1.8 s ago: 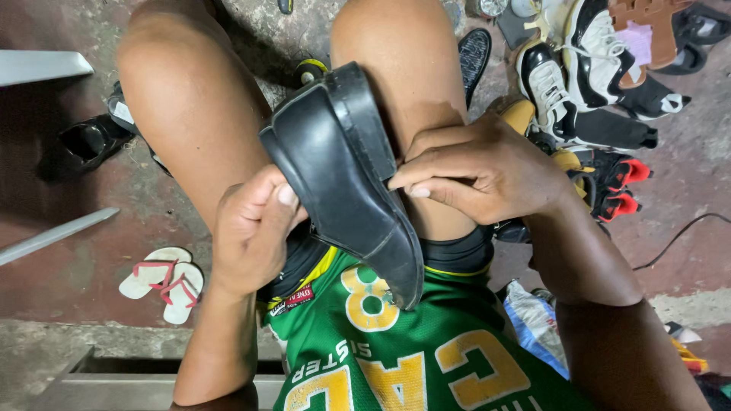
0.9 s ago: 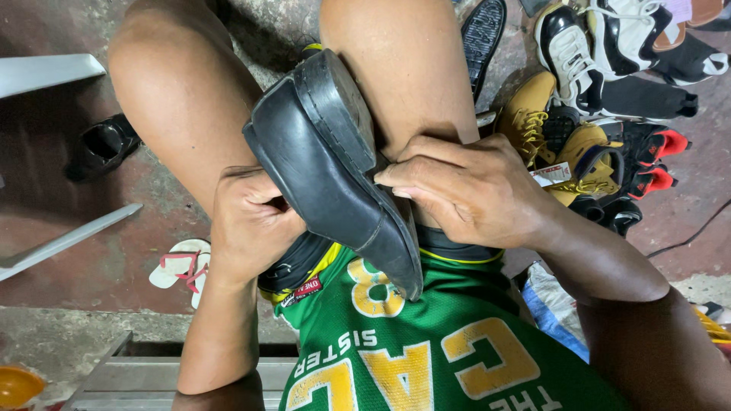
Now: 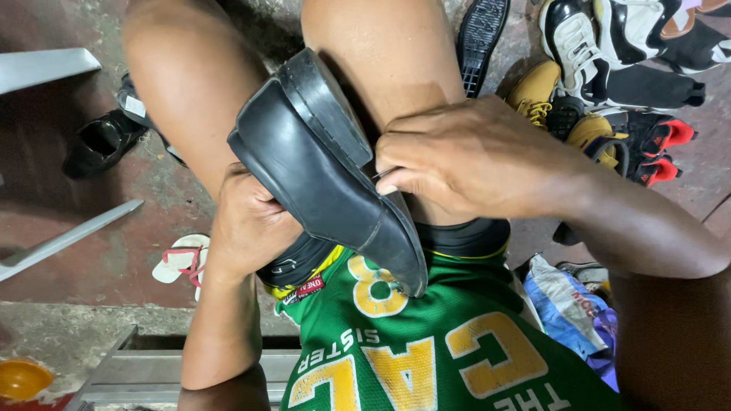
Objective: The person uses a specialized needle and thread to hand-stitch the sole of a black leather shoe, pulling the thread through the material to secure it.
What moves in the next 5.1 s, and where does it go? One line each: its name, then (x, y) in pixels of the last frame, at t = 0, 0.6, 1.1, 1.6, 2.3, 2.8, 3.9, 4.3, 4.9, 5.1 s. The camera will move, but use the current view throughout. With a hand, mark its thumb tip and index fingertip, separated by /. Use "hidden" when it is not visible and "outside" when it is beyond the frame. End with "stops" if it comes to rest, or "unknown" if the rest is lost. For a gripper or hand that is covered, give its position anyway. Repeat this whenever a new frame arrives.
black leather shoe: (327, 174) (309, 185) (309, 167) (306, 174) (285, 184) (275, 186) (282, 191) (280, 182) (269, 187) (275, 185)
wooden-handled stitching awl: hidden (450, 141) (428, 144) (402, 147) (356, 156) (327, 161) (378, 187) (343, 205) (328, 189) (322, 184)
black thread: hidden (384, 168) (360, 168) (332, 168) (324, 192) (259, 212) (293, 214) (278, 217) (374, 162) (416, 191)
left hand: (320, 191)/(321, 189) (261, 190)/(256, 191) (386, 175)/(380, 160) (288, 190)/(282, 184) (288, 204)/(281, 202) (255, 229)/(272, 220) (282, 216)/(282, 216) (326, 236)/(274, 218) (273, 204)/(288, 170) (329, 238)/(301, 180)
right hand: (384, 196)/(397, 171) (423, 158)/(485, 149) (406, 181)/(470, 159) (362, 157)/(358, 142) (377, 186)/(381, 174) (319, 174)/(319, 163) (334, 201)/(325, 182) (288, 229)/(284, 195) (513, 121)/(517, 114) (514, 129)/(520, 108)

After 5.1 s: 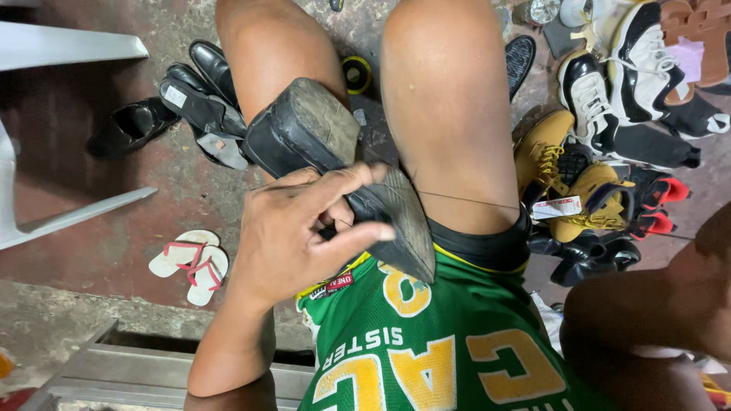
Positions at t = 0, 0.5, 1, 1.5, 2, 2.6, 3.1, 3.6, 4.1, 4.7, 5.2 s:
black leather shoe: (342, 177) (348, 178) (338, 180) (347, 179) (347, 181) (358, 168) (356, 156) (369, 166) (339, 168) (330, 172) (336, 166)
wooden-handled stitching awl: (386, 182) (375, 169) (421, 167) (471, 164) (522, 92) (426, 208) (472, 202) (526, 186) (439, 204) (419, 189) (421, 192)
black thread: (468, 201) (481, 114) (438, 164) (426, 186) (437, 119) (442, 115) (437, 114) (459, 144) (453, 134) (432, 125) (438, 126)
left hand: (385, 233)/(367, 176) (412, 238)/(340, 188) (375, 227)/(358, 201) (419, 240)/(346, 195) (421, 248)/(362, 122) (430, 230)/(389, 105) (444, 233)/(402, 112) (278, 175)/(264, 179) (318, 196)/(307, 206) (292, 192)/(292, 182) (318, 195)/(315, 200)
right hand: (559, 158)/(569, 139) (365, 200)/(372, 168) (570, 143)/(594, 127) (437, 203)/(424, 152) (495, 76)/(514, 76) (439, 200)/(436, 166) (475, 198)/(477, 165) (504, 198)/(505, 145) (392, 230)/(398, 156) (373, 223)/(376, 146) (383, 220)/(391, 137)

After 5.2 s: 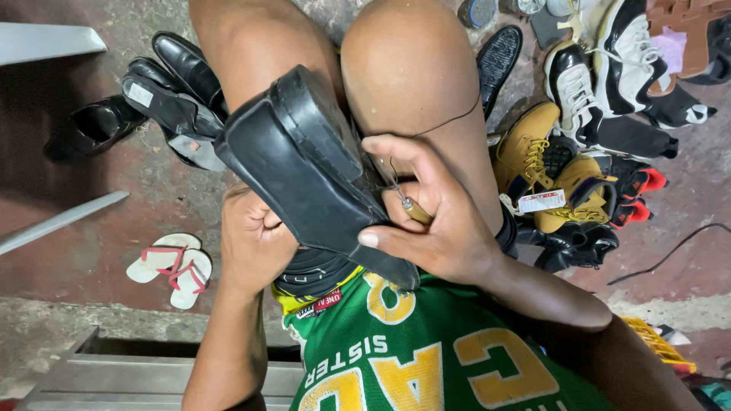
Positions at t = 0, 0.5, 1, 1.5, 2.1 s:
black leather shoe: (316, 179) (318, 185) (315, 185) (343, 177) (326, 174)
wooden-handled stitching awl: (408, 204) (476, 185) (490, 183) (508, 166) (455, 164)
black thread: (423, 132) (394, 136) (420, 192) (453, 162) (434, 119)
left hand: (301, 207)/(297, 214) (307, 212)/(298, 223) (297, 206)/(282, 231) (328, 213)/(326, 196) (325, 193)/(311, 202)
right hand: (369, 237)/(373, 147) (425, 212)/(420, 128) (451, 193)/(457, 194) (517, 140)/(500, 158) (441, 167)/(441, 186)

